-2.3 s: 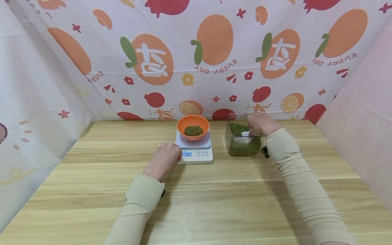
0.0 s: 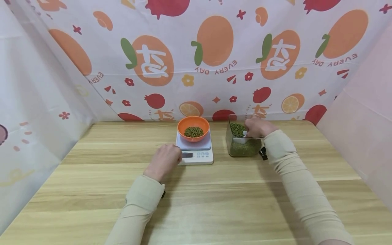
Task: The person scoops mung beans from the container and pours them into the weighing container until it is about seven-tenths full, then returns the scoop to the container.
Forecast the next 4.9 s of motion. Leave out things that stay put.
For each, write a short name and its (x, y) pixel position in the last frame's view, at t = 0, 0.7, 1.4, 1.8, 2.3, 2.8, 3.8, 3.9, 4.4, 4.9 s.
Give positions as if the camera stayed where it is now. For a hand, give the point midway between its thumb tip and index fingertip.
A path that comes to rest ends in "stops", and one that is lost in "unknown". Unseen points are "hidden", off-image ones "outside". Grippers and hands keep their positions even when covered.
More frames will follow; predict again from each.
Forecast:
white plastic scoop: (242, 135) (240, 133) (241, 131) (241, 131) (243, 129) (243, 127) (245, 125) stops
right hand: (238, 136) (239, 135) (239, 134) (240, 133) (242, 132) (244, 130) (247, 130) stops

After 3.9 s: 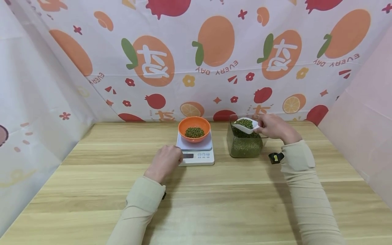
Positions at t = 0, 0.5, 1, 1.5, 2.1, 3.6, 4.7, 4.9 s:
white plastic scoop: (246, 125) (247, 125) (247, 123) (248, 122) (247, 119) (231, 115) (218, 116) (215, 117)
right hand: (248, 131) (250, 131) (250, 129) (251, 128) (250, 125) (235, 121) (221, 121) (219, 120)

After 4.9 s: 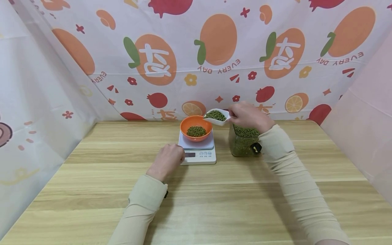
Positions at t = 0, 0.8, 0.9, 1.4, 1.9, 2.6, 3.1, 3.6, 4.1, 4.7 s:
white plastic scoop: (217, 116) (213, 121) (212, 121) (212, 118) (211, 116) (211, 114) (211, 112) (210, 111) (210, 112) (216, 106)
right hand: (221, 119) (214, 123) (213, 123) (213, 119) (211, 116) (210, 113) (210, 107) (210, 105) (209, 105) (217, 105)

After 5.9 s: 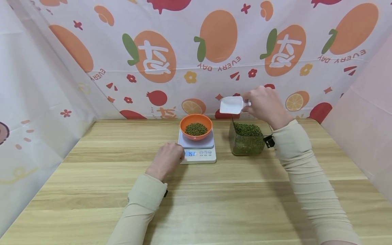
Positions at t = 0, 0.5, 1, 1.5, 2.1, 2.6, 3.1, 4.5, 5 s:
white plastic scoop: (232, 105) (236, 105) (243, 106) (246, 108) (251, 114) (253, 118) (255, 122) (259, 129) (260, 131)
right hand: (235, 108) (239, 107) (245, 108) (248, 111) (252, 113) (253, 115) (255, 118) (257, 125) (256, 125)

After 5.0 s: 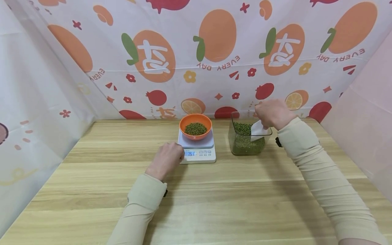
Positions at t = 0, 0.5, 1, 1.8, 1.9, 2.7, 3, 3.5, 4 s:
white plastic scoop: (259, 130) (258, 132) (256, 133) (252, 134) stops
right hand: (256, 124) (253, 127) (250, 128) (248, 129) (248, 129) (246, 132) stops

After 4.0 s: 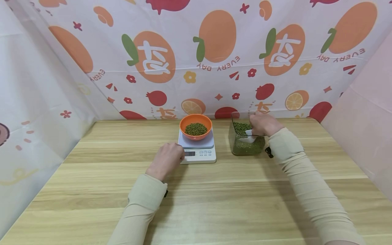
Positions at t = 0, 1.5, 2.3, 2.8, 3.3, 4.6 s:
white plastic scoop: (250, 135) (246, 134) (244, 133) (243, 133) (243, 131) (244, 129)

